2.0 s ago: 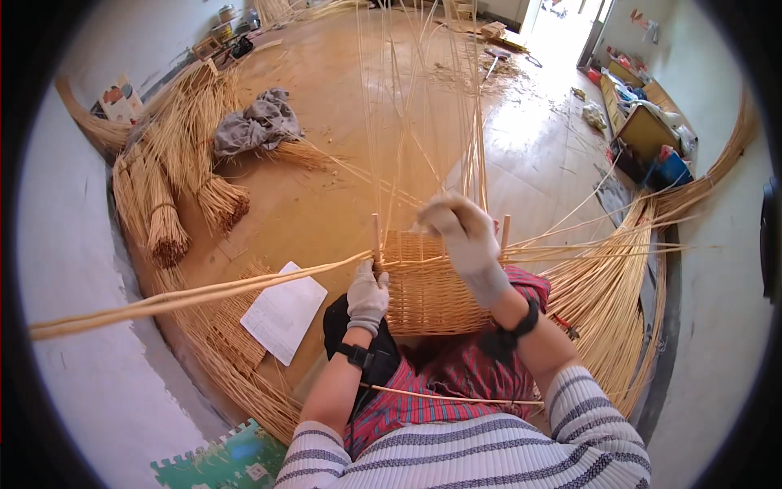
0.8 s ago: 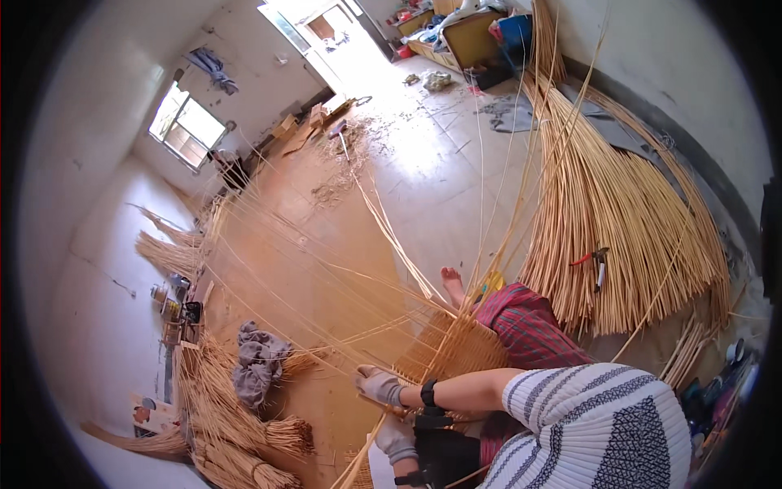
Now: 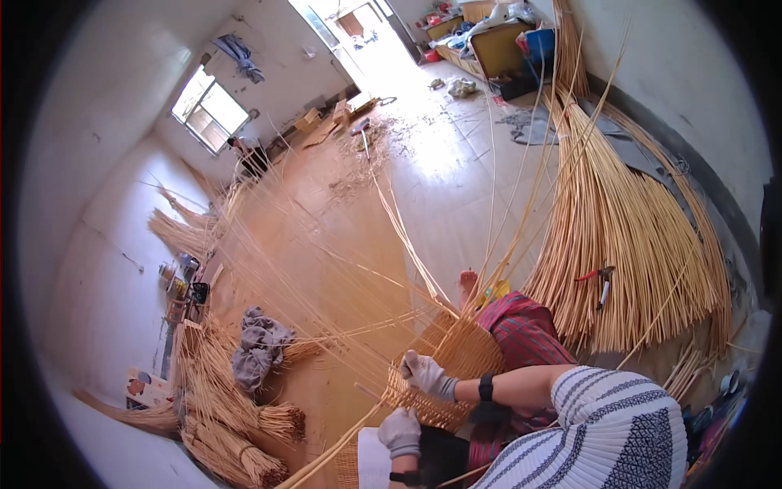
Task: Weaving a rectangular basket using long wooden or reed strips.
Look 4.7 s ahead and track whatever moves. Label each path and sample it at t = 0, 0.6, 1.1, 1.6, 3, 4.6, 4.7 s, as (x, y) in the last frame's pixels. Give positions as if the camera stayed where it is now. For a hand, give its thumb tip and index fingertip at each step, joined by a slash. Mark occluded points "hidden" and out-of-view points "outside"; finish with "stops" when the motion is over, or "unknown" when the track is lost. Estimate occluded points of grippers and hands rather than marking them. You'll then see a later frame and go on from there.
left hand: (416, 412)/(402, 414) (418, 386)/(401, 378) (404, 374)/(412, 377) (405, 375)/(411, 377) (431, 342)/(435, 349) (481, 330)/(445, 306) (481, 330)/(445, 306)
right hand: (406, 352)/(404, 374) (442, 333)/(448, 323) (359, 339)/(339, 324) (372, 342)/(345, 327) (455, 293)/(453, 284) (486, 251)/(480, 237) (485, 250)/(479, 236)

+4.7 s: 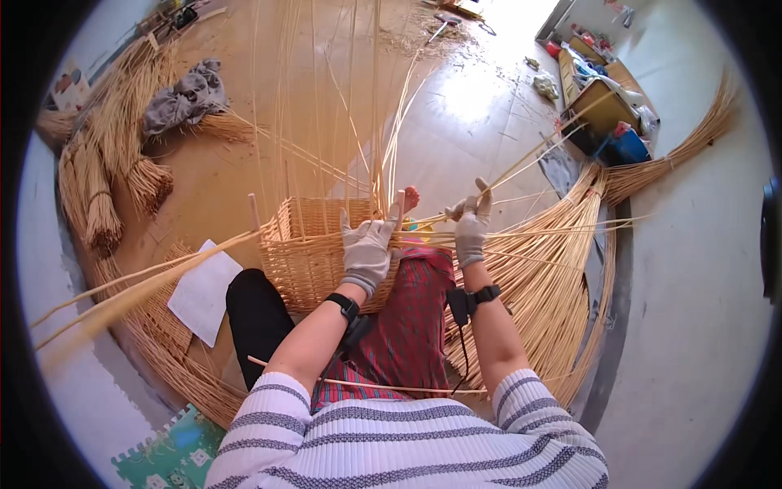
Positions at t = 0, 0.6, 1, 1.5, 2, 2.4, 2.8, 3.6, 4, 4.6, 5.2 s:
left hand: (399, 251)/(396, 203) (315, 214)/(325, 211) (398, 164)/(388, 150) (358, 260)/(361, 238) (362, 260)/(369, 238) (400, 219)/(400, 212) (400, 220)/(397, 206) (404, 228)/(408, 215) (413, 237)/(404, 210) (352, 222)/(366, 218) (354, 214)/(376, 224)
right hand: (471, 198)/(477, 184) (379, 225)/(398, 207) (377, 218)/(393, 211) (380, 211)/(394, 202) (408, 142)/(409, 134) (480, 213)/(475, 215) (477, 218)/(473, 217) (471, 227)/(470, 232) (445, 196)/(443, 188) (400, 243)/(413, 216) (402, 242)/(415, 225)

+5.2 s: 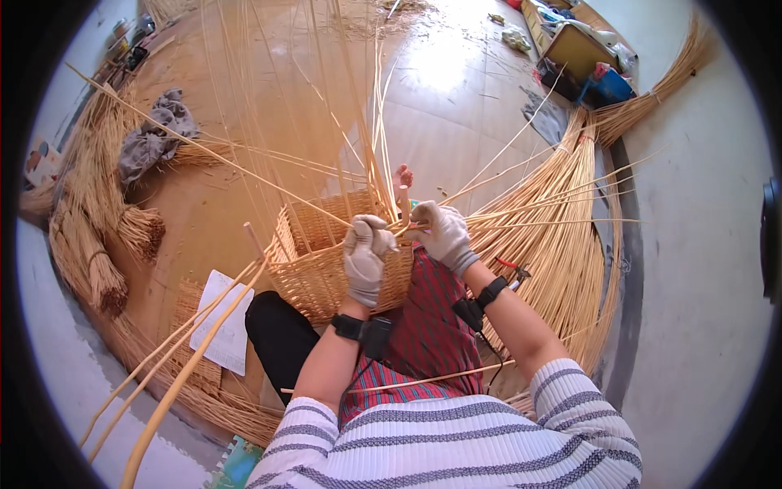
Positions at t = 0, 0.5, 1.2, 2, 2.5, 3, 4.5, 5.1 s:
rectangular wicker basket with long loose reed ends: (336, 257) (341, 255) (337, 254) (355, 281) (359, 268) (361, 265) (352, 273) (352, 275)
left hand: (356, 218)/(380, 223) (360, 194)/(379, 205) (414, 181)/(393, 160) (275, 265)/(274, 275) (297, 255)/(274, 238) (296, 256)/(273, 233) (242, 274)/(238, 263) (298, 285)/(278, 274)
right hand: (409, 232)/(418, 212) (395, 229)/(407, 211) (391, 209)/(398, 207) (410, 185)/(411, 189) (418, 170)/(425, 176) (421, 163)/(430, 171) (409, 176)/(417, 179) (405, 174)/(414, 180)

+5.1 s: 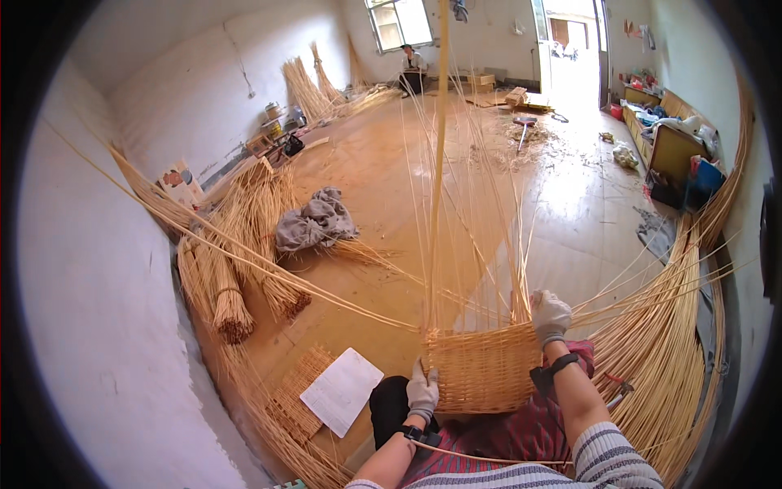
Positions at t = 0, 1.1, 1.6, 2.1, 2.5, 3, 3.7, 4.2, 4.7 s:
left hand: (435, 369)/(420, 359) (434, 369)/(420, 358) (433, 370)/(419, 356) (432, 369)/(419, 358) (434, 370)/(420, 359) (442, 347)/(428, 333) (438, 330)/(436, 319) (442, 348)/(435, 342) (437, 364)/(439, 338)
right hand: (536, 292)/(543, 298) (536, 292)/(543, 298) (537, 293)/(544, 300) (536, 293)/(543, 299) (539, 294)/(544, 294) (415, 353)/(411, 337) (387, 336)/(396, 326) (417, 367)/(417, 364) (421, 376)/(419, 372)

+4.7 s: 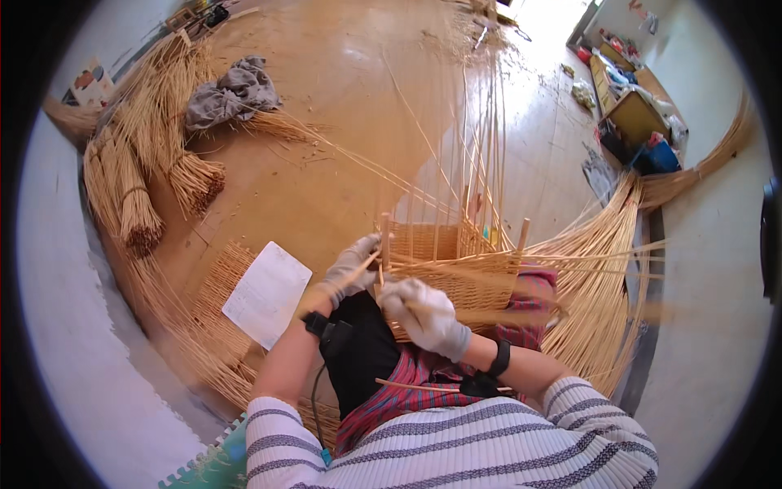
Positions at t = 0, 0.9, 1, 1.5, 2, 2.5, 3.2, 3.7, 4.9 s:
left hand: (391, 272)/(393, 238) (405, 278)/(390, 268) (405, 277)/(389, 267) (396, 266)/(383, 262) (404, 255)/(387, 262) (424, 272)/(412, 257) (443, 228)/(421, 218) (475, 240)/(472, 243) (385, 275)/(371, 259)
right hand: (392, 299)/(388, 293) (448, 264)/(453, 260) (447, 278)/(452, 272) (403, 207)/(403, 181) (458, 247)/(464, 236) (488, 244)/(494, 240) (504, 239)/(501, 241) (498, 214)/(507, 195) (473, 244)/(473, 241)

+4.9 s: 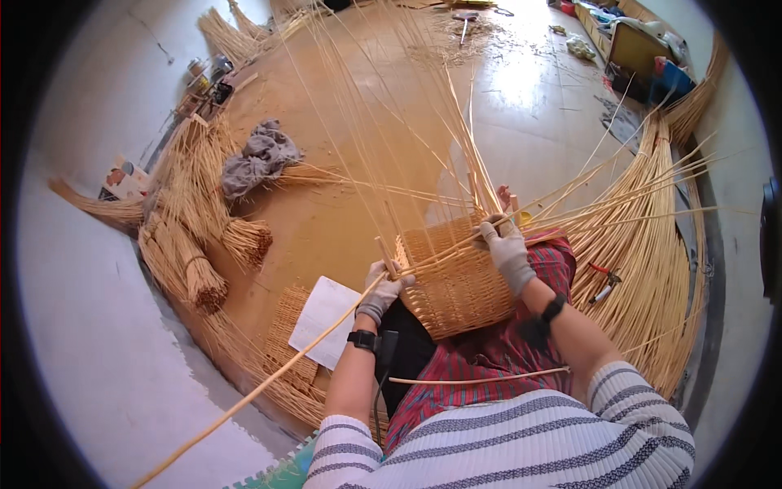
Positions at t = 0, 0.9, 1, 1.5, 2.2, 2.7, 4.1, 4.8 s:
left hand: (410, 280)/(395, 269) (423, 256)/(428, 266) (430, 256)/(429, 264) (422, 226)/(421, 227) (461, 231)/(450, 227) (501, 222)/(501, 234) (383, 250)/(388, 253) (412, 270)/(398, 267)
right hand: (475, 232)/(476, 228) (425, 192)/(420, 162) (491, 216)/(491, 207) (516, 227)/(522, 219) (531, 221)/(535, 216) (512, 187)/(508, 160) (468, 241)/(461, 243) (384, 203)/(391, 199)

